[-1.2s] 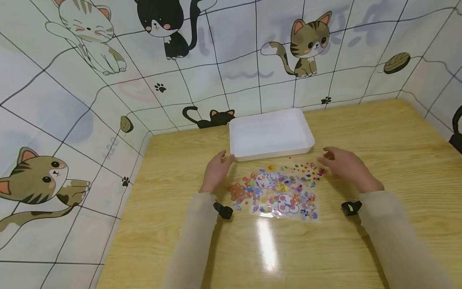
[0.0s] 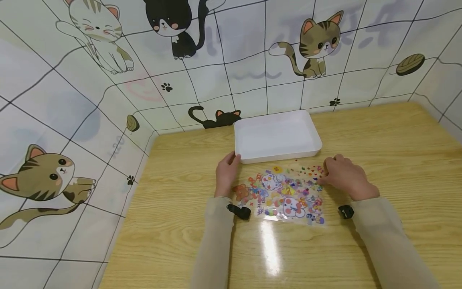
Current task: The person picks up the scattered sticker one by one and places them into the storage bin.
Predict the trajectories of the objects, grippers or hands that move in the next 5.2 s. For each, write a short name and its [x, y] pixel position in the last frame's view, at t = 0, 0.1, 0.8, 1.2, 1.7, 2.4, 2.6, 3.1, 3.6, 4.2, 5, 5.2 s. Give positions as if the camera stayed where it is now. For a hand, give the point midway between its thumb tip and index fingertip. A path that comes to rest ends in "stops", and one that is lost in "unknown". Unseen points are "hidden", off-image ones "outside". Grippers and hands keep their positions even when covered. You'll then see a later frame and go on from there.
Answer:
clear sticker sheet with small colorful gems: [306, 173] [306, 172] [306, 172] [306, 173] [304, 174] [295, 180] [293, 181] [293, 179] [289, 181] [285, 177] [279, 159] [281, 154]
right hand: [325, 180] [325, 179] [324, 180] [324, 176] [322, 180] [313, 175] [311, 178] [313, 179] [311, 179] [309, 174] [305, 162] [306, 157]

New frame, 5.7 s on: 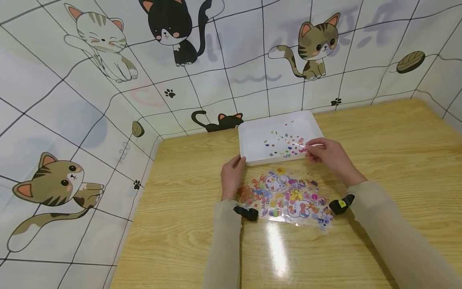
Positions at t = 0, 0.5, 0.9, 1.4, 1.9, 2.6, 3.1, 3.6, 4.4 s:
clear sticker sheet with small colorful gems: [286, 142] [287, 136] [288, 131] [290, 133] [290, 136] stops
right hand: [310, 146] [310, 137] [312, 131] [313, 132] [312, 134] [312, 135] stops

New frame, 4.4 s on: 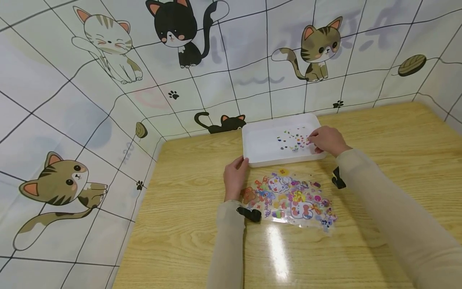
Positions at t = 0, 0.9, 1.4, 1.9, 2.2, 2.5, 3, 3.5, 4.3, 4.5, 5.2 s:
right hand: [313, 140] [309, 138] [308, 138] [311, 143] [314, 146] [318, 153] [318, 159] [318, 166] [313, 178] [313, 181] [315, 181]

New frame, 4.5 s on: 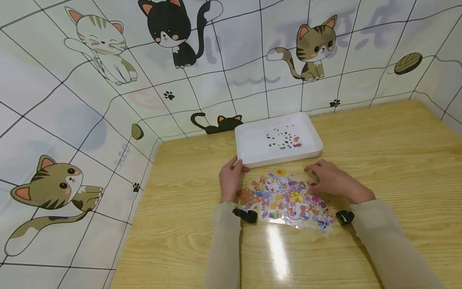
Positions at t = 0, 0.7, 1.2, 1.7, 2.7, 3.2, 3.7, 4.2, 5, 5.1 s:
clear sticker sheet with yellow and pink cartoons: [304, 207] [306, 206] [307, 205] [312, 198] [318, 195] [320, 193] [318, 192] [312, 193] [307, 193] [307, 192]
right hand: [310, 181] [312, 181] [311, 183] [315, 181] [319, 177] [321, 174] [324, 174] [326, 177] stops

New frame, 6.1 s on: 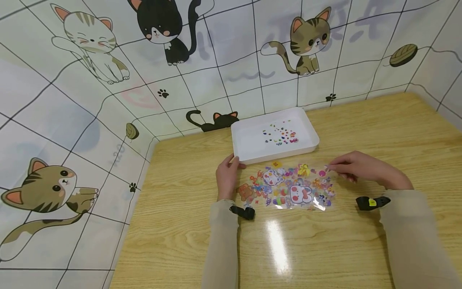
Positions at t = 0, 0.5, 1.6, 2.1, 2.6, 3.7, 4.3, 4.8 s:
clear sticker sheet with yellow and pink cartoons: [309, 183] [313, 179] [324, 169] [330, 164] [324, 156] [305, 140] [296, 132] [289, 129]
right hand: [332, 169] [340, 166] [353, 160] [360, 157] [355, 153] [335, 145] [325, 136] [315, 130]

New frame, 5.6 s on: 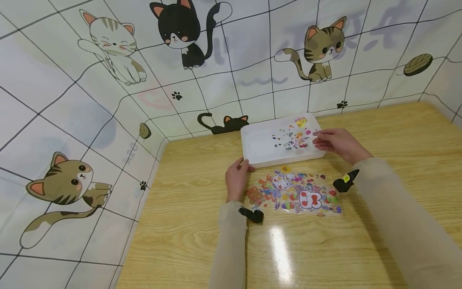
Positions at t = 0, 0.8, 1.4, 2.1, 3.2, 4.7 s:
right hand: [321, 134] [317, 136] [315, 140] [313, 140] [313, 136] [310, 147]

